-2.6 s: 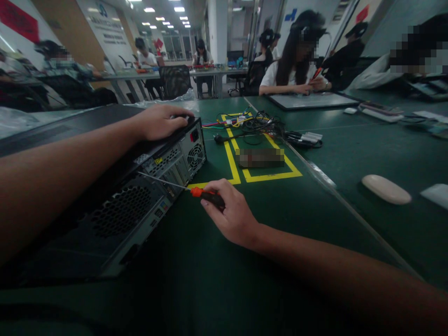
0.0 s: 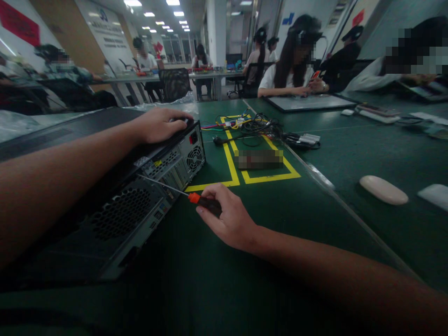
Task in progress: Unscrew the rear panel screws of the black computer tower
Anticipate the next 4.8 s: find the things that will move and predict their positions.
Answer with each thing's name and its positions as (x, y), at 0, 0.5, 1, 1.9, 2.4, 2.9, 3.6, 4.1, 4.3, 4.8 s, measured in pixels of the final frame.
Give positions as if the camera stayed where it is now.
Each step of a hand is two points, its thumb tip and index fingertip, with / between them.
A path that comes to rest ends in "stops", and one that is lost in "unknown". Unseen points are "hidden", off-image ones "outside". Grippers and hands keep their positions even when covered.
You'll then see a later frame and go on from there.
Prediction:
right hand: (196, 209)/(198, 200) (199, 199)/(198, 193) (199, 201)/(202, 195) (199, 202)/(200, 196) (198, 203)/(199, 196) stops

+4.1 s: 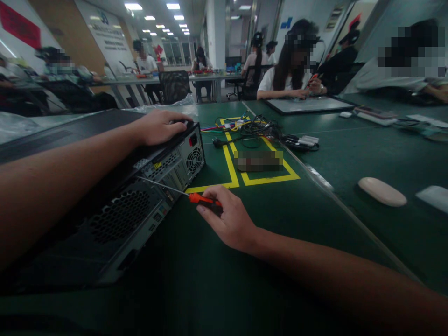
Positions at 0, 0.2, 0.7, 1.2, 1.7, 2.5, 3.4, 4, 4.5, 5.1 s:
right hand: (197, 207)/(200, 202) (196, 207)/(200, 202) (195, 208)/(199, 201) (194, 205)/(196, 200) (199, 197)/(199, 194) (194, 202)/(199, 202) (185, 196)/(188, 191) (183, 202)/(184, 193) (184, 203)/(185, 193) (184, 205)/(188, 198)

